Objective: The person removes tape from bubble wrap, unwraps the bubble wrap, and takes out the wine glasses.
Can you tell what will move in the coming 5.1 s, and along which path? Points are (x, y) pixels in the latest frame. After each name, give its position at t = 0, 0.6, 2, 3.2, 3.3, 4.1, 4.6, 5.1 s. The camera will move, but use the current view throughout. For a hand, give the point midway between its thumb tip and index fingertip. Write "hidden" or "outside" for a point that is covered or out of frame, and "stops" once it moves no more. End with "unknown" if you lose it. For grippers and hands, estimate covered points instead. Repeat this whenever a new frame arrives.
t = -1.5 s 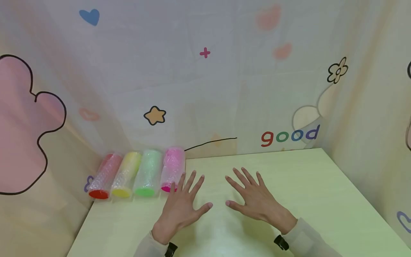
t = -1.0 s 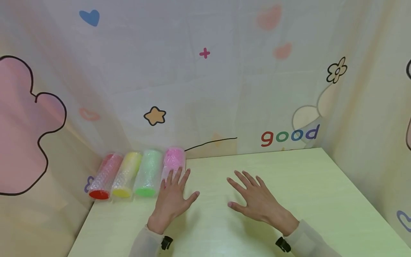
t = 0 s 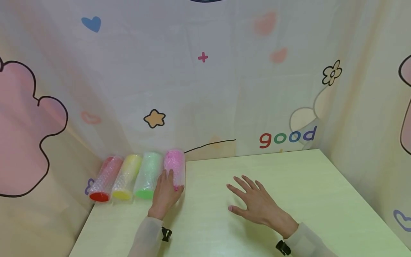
pink wine glass: (174, 167) (179, 169) (201, 184) (215, 190) (215, 190) (216, 191) (219, 192) (220, 196)
clear bubble wrap sheet: (176, 171) (180, 172) (203, 186) (216, 192) (216, 192) (217, 196) (220, 197) (221, 201)
left hand: (181, 175) (187, 178) (208, 192) (222, 200) (222, 200) (212, 187) (220, 190) (223, 195)
right hand: (229, 191) (231, 190) (223, 182) (222, 186) (222, 186) (224, 185) (224, 184) (224, 187)

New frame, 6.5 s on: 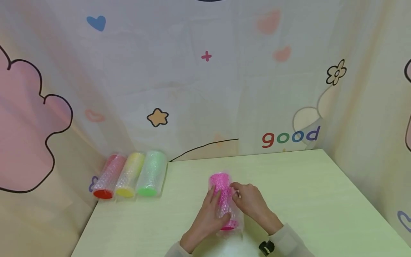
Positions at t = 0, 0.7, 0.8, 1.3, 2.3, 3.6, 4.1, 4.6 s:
left hand: (226, 196) (222, 197) (222, 197) (223, 194) (225, 187) (223, 189) (228, 187) (225, 190)
right hand: (232, 187) (238, 187) (236, 185) (229, 172) (226, 174) (236, 174) (229, 173) (232, 174)

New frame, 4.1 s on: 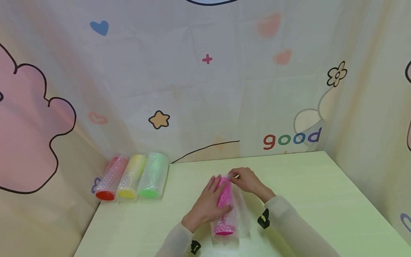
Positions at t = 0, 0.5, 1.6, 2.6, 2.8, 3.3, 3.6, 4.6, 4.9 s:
pink wine glass: (225, 201) (223, 204) (224, 206) (223, 208) (224, 208) (222, 210) stops
clear bubble wrap sheet: (232, 207) (230, 211) (230, 216) (231, 216) (231, 218) (235, 216) stops
left hand: (229, 188) (226, 192) (230, 192) (229, 193) (231, 194) (227, 196) stops
right hand: (230, 174) (233, 175) (228, 177) (227, 175) (227, 177) (236, 176) (237, 175) (240, 175) (243, 173)

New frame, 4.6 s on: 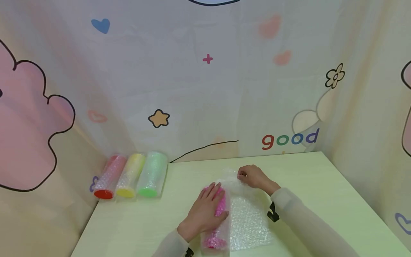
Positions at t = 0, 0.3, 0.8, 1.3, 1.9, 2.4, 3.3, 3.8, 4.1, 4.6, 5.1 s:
pink wine glass: (220, 210) (218, 210) (215, 209) (216, 209) (215, 210) (214, 209) (215, 208) (213, 208) (211, 209) (209, 209) (206, 210)
left hand: (227, 196) (224, 196) (220, 195) (223, 195) (223, 196) (216, 195) (222, 192) (214, 193) (210, 194) (203, 196) (199, 200)
right hand: (239, 174) (242, 173) (248, 172) (236, 188) (236, 204) (248, 204) (243, 207) (246, 207) (247, 206) (250, 206) (252, 206)

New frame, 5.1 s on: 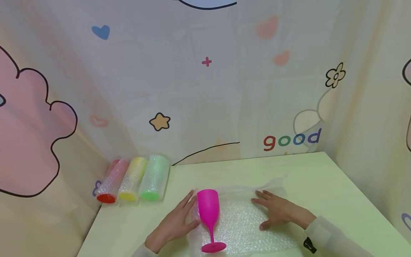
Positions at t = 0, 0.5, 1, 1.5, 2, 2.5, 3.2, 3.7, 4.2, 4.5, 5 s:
pink wine glass: (209, 213) (209, 213) (209, 213) (208, 213) (207, 213) (206, 213) (203, 209) (205, 207) (201, 199) (200, 198) (193, 193)
left hand: (201, 202) (195, 208) (197, 207) (208, 226) (212, 231) (211, 231) (204, 228) (204, 226) (204, 220) (203, 218) (199, 216)

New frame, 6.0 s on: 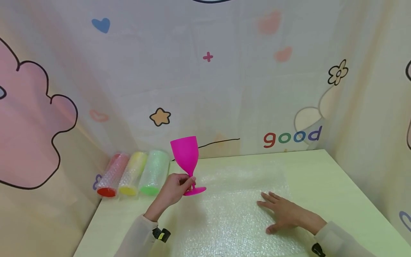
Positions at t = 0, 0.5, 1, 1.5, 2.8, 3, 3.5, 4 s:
pink wine glass: (187, 161) (188, 147) (192, 139) (196, 143) (204, 152) stops
left hand: (198, 180) (199, 165) (204, 156) (205, 156) (208, 162) (204, 158) (194, 159) (182, 165)

